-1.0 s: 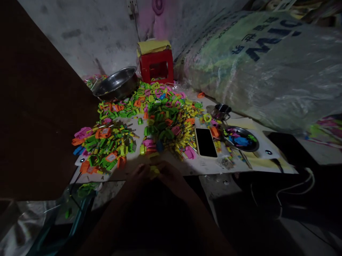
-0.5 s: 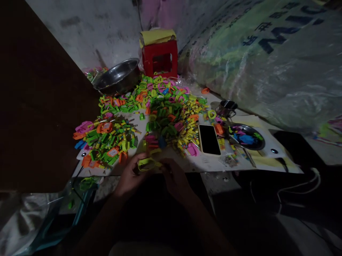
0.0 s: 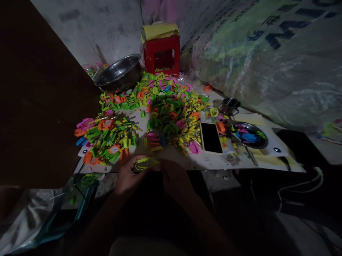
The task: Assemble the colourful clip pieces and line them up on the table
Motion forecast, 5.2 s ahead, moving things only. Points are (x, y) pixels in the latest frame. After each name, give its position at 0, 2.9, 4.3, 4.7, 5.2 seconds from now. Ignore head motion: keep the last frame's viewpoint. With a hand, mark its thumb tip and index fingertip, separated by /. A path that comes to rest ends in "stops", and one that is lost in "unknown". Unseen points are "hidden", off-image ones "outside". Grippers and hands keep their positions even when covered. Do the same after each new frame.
yellow-green clip piece: (157, 149) (151, 155) (149, 166) (150, 166) (88, 119)
left hand: (151, 168)/(148, 158) (148, 156)/(152, 147) (151, 165)/(148, 159) (153, 165)/(151, 159) (96, 117)/(89, 111)

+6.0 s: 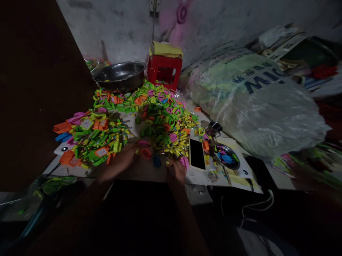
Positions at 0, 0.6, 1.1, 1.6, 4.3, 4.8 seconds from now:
yellow-green clip piece: (137, 151) (141, 165) (147, 172) (140, 175) hidden hidden
bunch of assembled colourful clips: (95, 138) (95, 138) (95, 138) (95, 138) (71, 174) (60, 191)
left hand: (136, 154)/(144, 144) (141, 157)/(142, 164) (145, 170)/(147, 162) (149, 181)/(145, 168) (60, 169)/(62, 160) unknown
right hand: (167, 164)/(167, 160) (155, 170)/(155, 171) (154, 174)/(153, 172) (154, 179)/(153, 177) (74, 198)/(76, 184) (68, 210)/(67, 209)

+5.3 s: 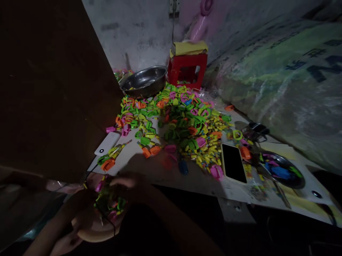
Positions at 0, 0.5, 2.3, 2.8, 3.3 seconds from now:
right hand: (113, 190)/(110, 184) (137, 137)/(141, 130) (129, 166)/(135, 155) (104, 189)/(107, 188) (149, 137)/(147, 134)

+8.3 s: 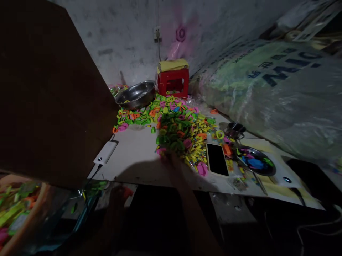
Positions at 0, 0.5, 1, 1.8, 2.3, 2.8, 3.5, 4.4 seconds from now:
orange clip piece: (126, 193) (167, 163) (159, 171) (155, 177) (127, 160) stops
pink clip piece: hidden hidden (164, 159) (164, 159) (164, 159) (161, 161) (154, 165) (153, 169)
left hand: (128, 188)/(128, 188) (167, 167)/(164, 156) (164, 173)/(165, 165) (161, 183)/(160, 183) (132, 162)/(128, 156) unknown
right hand: (164, 155)/(163, 154) (183, 166)/(181, 162) (175, 172)/(171, 170) (162, 184)/(163, 180) (182, 159)/(180, 155) (178, 159)/(178, 155) (173, 162)/(173, 161) (167, 174)/(163, 172)

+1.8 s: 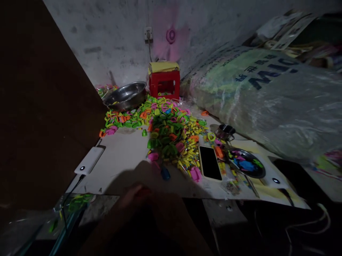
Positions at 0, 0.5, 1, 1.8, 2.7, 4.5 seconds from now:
orange clip piece: (143, 191) (113, 170) (110, 173) stops
pink clip piece: (156, 167) (156, 167) (152, 170) (143, 175) (141, 182) (106, 171)
left hand: (151, 195)/(151, 194) (120, 170)/(115, 164) unknown
right hand: (153, 196)/(154, 191) (174, 165)/(172, 160) (170, 165)/(170, 160) (164, 170)/(165, 169) (158, 186)/(153, 184) (157, 179)/(156, 176)

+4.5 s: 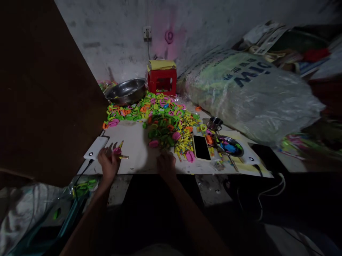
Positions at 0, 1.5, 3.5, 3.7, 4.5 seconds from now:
steel bowl: (126, 92) hidden (214, 109) (208, 103) (194, 101)
left hand: (114, 153)/(108, 147) (112, 155)/(106, 155) (176, 134)/(177, 132) unknown

